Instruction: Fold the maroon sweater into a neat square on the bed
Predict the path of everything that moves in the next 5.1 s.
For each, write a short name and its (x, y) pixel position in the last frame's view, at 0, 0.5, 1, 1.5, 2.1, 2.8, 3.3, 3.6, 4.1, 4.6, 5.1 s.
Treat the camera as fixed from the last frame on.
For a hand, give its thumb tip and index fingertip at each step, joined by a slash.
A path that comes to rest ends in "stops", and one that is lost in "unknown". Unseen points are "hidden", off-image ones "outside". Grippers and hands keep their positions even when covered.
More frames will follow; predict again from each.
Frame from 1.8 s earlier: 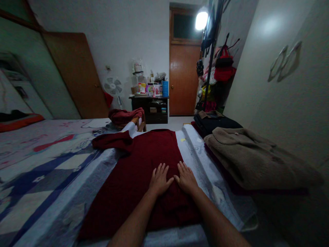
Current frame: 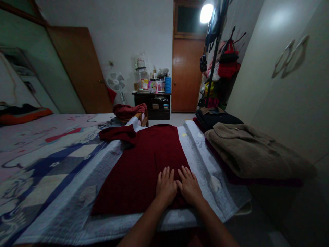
left hand: (174, 182)/(174, 170) (174, 181)/(173, 170) (174, 182)/(174, 170) (175, 185)/(177, 180) (177, 191)/(175, 177) (175, 192)/(171, 176) (176, 192)/(170, 176) unknown
right hand: (177, 181)/(178, 170) (183, 186)/(183, 174) (183, 184)/(179, 175) (183, 184)/(179, 175) (183, 187)/(180, 176) (179, 182)/(175, 173) (178, 183)/(178, 172) (181, 186)/(182, 174) (181, 173)/(180, 167) (178, 178)/(176, 169) (177, 178)/(176, 169)

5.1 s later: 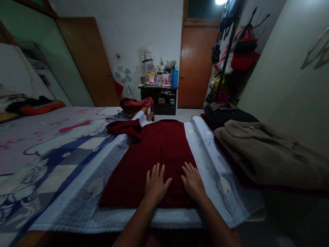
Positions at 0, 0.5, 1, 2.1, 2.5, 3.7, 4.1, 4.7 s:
left hand: (170, 179)/(164, 166) (169, 179)/(164, 166) (170, 179)/(164, 166) (171, 165)/(173, 156) (174, 167)/(174, 158) (175, 167)/(172, 156) stops
right hand: (183, 176)/(182, 166) (183, 176)/(182, 167) (189, 178)/(191, 167) (181, 165)/(182, 156) (182, 165)/(185, 155) (179, 155)/(181, 148) (179, 155)/(181, 149) (179, 153)/(184, 147)

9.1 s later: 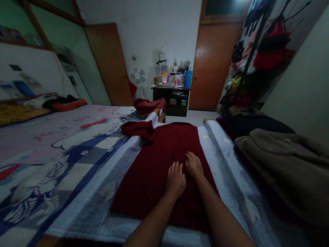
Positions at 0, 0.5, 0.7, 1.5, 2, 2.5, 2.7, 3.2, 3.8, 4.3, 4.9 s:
left hand: (182, 175)/(181, 164) (164, 155)/(165, 148) (153, 145)/(152, 138) (152, 136)/(147, 130) (167, 154)/(168, 149) (149, 144)/(152, 135) (143, 138)/(146, 135) (165, 143)/(166, 143) (177, 154)/(181, 150) (174, 158)/(172, 150) (174, 167)/(176, 156)

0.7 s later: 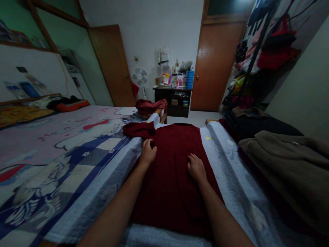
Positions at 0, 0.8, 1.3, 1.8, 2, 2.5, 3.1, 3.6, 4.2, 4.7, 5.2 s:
left hand: (154, 147)/(154, 140) (154, 137)/(148, 131) (169, 155)/(170, 151) (151, 145)/(154, 136) (144, 140)/(148, 136) (167, 144)/(167, 144) (179, 156)/(183, 152) (175, 160)/(174, 152) (176, 169)/(178, 158) (147, 172)/(146, 163) (142, 172)/(143, 166)
right hand: (190, 162)/(188, 157) (190, 162)/(188, 157) (190, 162)/(188, 156) (190, 163)/(188, 157) (190, 163)/(188, 157) (190, 163)/(188, 157) (187, 160)/(189, 153) (187, 162)/(186, 157) (188, 162)/(189, 151) (191, 162)/(193, 152) (195, 158)/(198, 149)

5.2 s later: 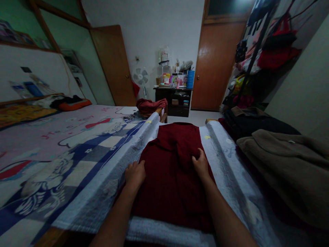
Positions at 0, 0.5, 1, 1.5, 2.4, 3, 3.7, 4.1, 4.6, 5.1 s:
maroon sweater: (171, 169) (173, 171) (179, 172) (184, 172) stops
left hand: (142, 168)/(143, 163) (139, 172)/(140, 160) (157, 173)/(160, 162) (172, 186)/(178, 172) (175, 176)/(178, 173) (170, 172)/(168, 161) (170, 172)/(169, 161) unknown
right hand: (193, 156)/(197, 147) (194, 159)/(194, 157) (200, 146)/(199, 142) (216, 141)/(215, 135) (217, 146)/(220, 140) (204, 179)/(206, 171) (189, 185)/(183, 173) (217, 164)/(215, 154) (213, 155)/(214, 145) (194, 190)/(191, 175)

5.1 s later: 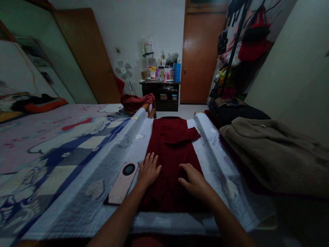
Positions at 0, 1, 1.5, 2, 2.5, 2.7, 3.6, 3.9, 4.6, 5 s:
left hand: (159, 166)/(157, 156) (159, 166)/(161, 159) (160, 182)/(163, 171) (154, 189)/(157, 177) (163, 208)/(166, 191) (161, 202)/(164, 191) (159, 163)/(159, 153) (160, 163)/(160, 154) (157, 136)/(158, 129) (158, 138)/(159, 133)
right hand: (181, 179)/(178, 166) (187, 181)/(185, 170) (195, 183)/(193, 183) (186, 197)/(183, 181) (175, 183)/(171, 181) (169, 183)/(162, 177) (168, 186)/(162, 184) (167, 158)/(163, 159) (192, 133)/(193, 132) (192, 136)/(196, 131)

